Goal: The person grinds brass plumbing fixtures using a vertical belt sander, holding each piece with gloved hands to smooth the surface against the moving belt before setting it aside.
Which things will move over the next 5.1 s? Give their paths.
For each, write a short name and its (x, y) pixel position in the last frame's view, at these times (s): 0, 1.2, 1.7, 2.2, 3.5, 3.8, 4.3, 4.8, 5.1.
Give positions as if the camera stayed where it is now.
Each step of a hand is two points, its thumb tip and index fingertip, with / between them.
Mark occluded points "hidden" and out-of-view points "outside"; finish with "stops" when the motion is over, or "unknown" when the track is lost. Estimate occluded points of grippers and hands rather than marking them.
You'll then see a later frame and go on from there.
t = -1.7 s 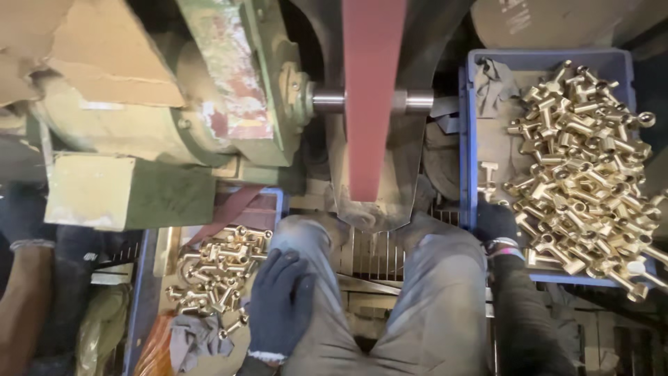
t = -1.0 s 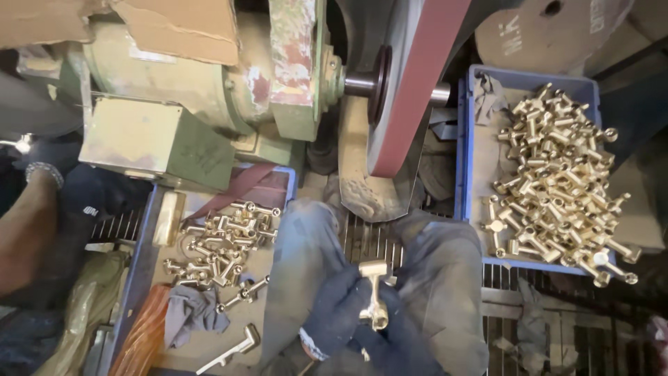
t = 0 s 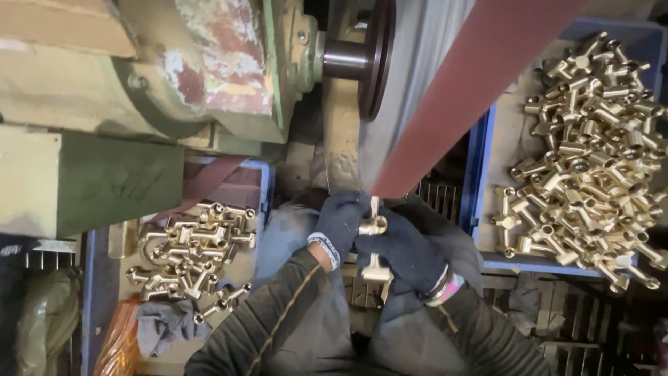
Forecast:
brass cross-shaped faucet fitting: (375, 226) (366, 221) (395, 329) (409, 205) (374, 250) (371, 229) (367, 250) (366, 215) (377, 317)
left hand: (368, 205)/(373, 207) (359, 203)/(369, 205) (379, 310)/(387, 297) (380, 204)/(388, 199) (367, 219)/(368, 213) (359, 207)/(367, 210) (364, 235)/(374, 232) (354, 200)/(363, 203) (364, 299)/(378, 277)
right hand: (362, 242)/(353, 223) (359, 232)/(350, 227) (384, 343)/(408, 305) (411, 212)/(404, 182) (352, 267)/(351, 230) (357, 243)/(352, 229) (347, 276)/(346, 246) (356, 229)/(352, 221) (357, 338)/(362, 284)

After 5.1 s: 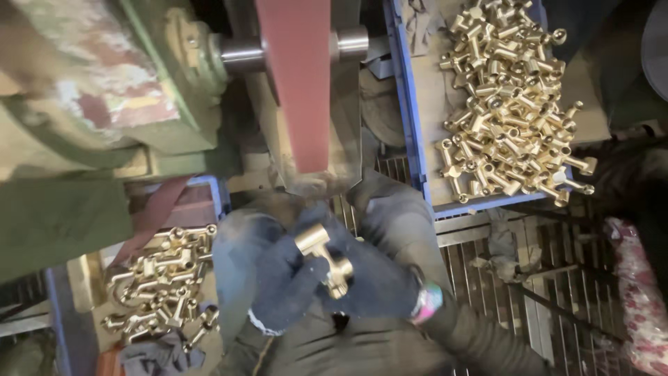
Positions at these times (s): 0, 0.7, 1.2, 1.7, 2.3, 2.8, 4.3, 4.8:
brass cross-shaped faucet fitting: (336, 272) (349, 177) (361, 303) outside (344, 374) (319, 215) (332, 250) (358, 206)
left hand: (321, 260)/(331, 238) (327, 180)/(332, 175) (320, 356)/(319, 311) outside/(319, 370) outside/(336, 353) (311, 192)/(312, 192) (317, 236)/(322, 217) (331, 211)/(343, 204)
right hand: (321, 295)/(313, 245) (356, 181)/(355, 169) (372, 300)/(368, 269) outside (368, 346)/(343, 328) (310, 240)/(297, 206) (324, 243)/(310, 244) (360, 214)/(354, 182)

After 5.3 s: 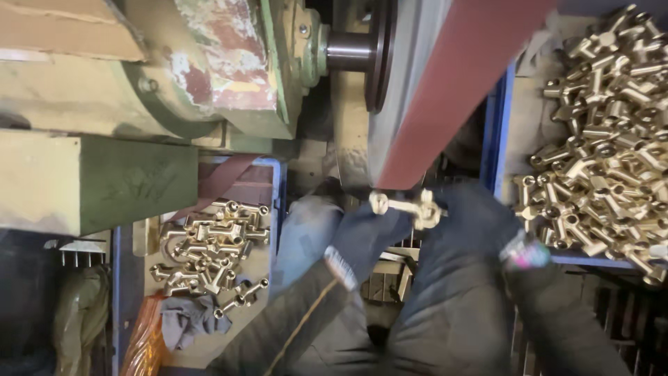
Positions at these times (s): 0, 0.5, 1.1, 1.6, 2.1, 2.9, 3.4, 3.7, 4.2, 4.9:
brass cross-shaped faucet fitting: (425, 210) (393, 287) (386, 216) (379, 240) (382, 211) (420, 217) (417, 237) (223, 310) hidden hidden
left hand: (400, 224)/(406, 210) (382, 274)/(391, 255) (374, 204)/(379, 208) (370, 216)/(375, 203) (367, 195)/(377, 198) (387, 224)/(403, 213) (384, 247)/(388, 228) (232, 308)/(225, 283) (225, 268)/(216, 252) (414, 360)/(426, 323)
right hand: (427, 228)/(417, 206) (376, 302)/(376, 270) (373, 231)/(366, 217) (357, 259)/(358, 226) (372, 221)/(368, 219) (422, 228)/(418, 201) (417, 256)/(405, 219) (475, 324)/(482, 302) (516, 187)/(517, 178) outside/(449, 352)

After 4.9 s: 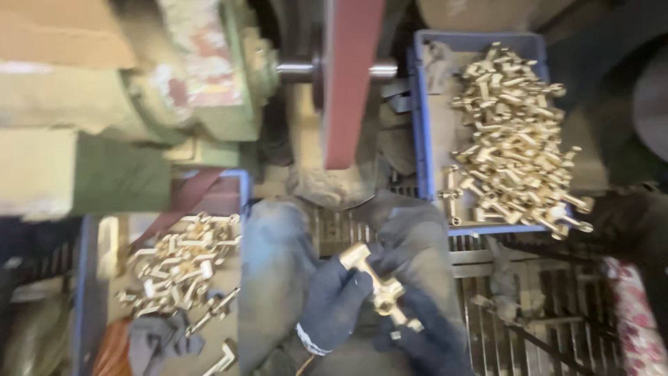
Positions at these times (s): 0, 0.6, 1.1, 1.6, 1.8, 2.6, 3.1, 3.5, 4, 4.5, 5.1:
brass cross-shaped faucet fitting: (385, 294) (342, 207) (341, 195) (340, 205) (333, 207) (357, 231) (367, 169) (358, 227) (339, 211) (341, 213) (332, 192)
left hand: (369, 275)/(376, 251) (332, 189)/(334, 177) (329, 186)/(337, 188) (329, 191)/(330, 183) (325, 184)/(332, 185) (345, 226)/(349, 213) (336, 169)/(349, 168) (353, 226)/(342, 216) (331, 189)/(334, 193) (331, 197)/(336, 192) (327, 192)/(331, 193)
right hand: (404, 327)/(403, 287) (329, 229)/(329, 209) (327, 200)/(323, 192) (322, 223)/(321, 199) (321, 218)/(314, 193) (356, 242)/(363, 208) (369, 173)/(368, 158) (358, 250)/(350, 214) (328, 218)/(321, 205) (326, 222)/(318, 198) (321, 191)/(317, 195)

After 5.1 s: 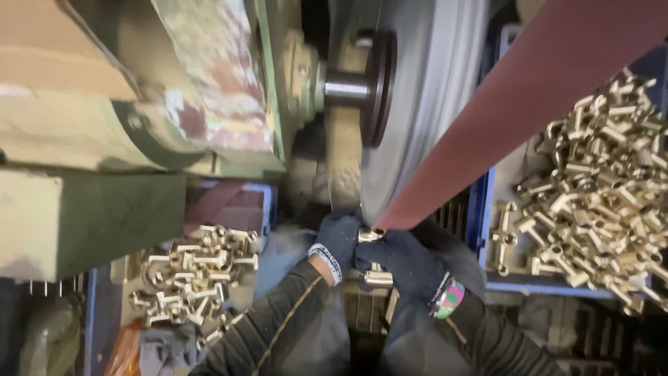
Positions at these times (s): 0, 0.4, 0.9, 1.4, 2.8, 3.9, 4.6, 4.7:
brass cross-shaped faucet fitting: (372, 238) (388, 323) (415, 244) (421, 291) (376, 273) (370, 244) (413, 273) (414, 249)
left hand: (364, 227)/(368, 228) (380, 318)/(390, 294) (388, 245)/(397, 233) (360, 279)/(380, 273) (369, 238)/(373, 243) (362, 231)/(364, 231) (390, 270)/(395, 261) (388, 250)/(396, 243)
right hand: (362, 250)/(356, 250) (373, 339)/(377, 300) (415, 254)/(411, 224) (437, 297)/(421, 255) (365, 289)/(358, 253) (358, 251)/(355, 246) (416, 284)/(416, 251) (417, 260)/(410, 226)

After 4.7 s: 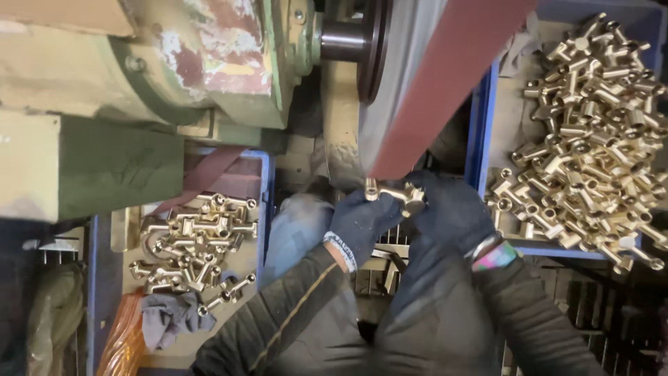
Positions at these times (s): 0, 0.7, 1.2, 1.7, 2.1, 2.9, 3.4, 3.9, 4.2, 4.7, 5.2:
brass cross-shaped faucet fitting: (411, 197) (394, 278) (374, 207) (372, 218) (369, 197) (407, 210) (399, 226) (270, 328) (191, 335) hidden hidden
left hand: (386, 199)/(394, 193) (388, 273)/(393, 244) (361, 186)/(368, 187) (363, 202)/(369, 193) (353, 183)/(364, 182) (381, 204)/(380, 197) (374, 222)/(384, 212) (220, 313)/(247, 287) (148, 338)/(156, 300) (204, 270)/(198, 258) (293, 272)/(296, 252)
right hand: (415, 207)/(408, 175) (370, 286)/(368, 259) (363, 220)/(355, 202) (357, 240)/(352, 216) (356, 211)/(351, 207) (414, 203)/(416, 183) (410, 233)/(405, 193) outside/(335, 331) (323, 363)/(314, 337) (514, 216)/(524, 194) (519, 258)/(528, 230)

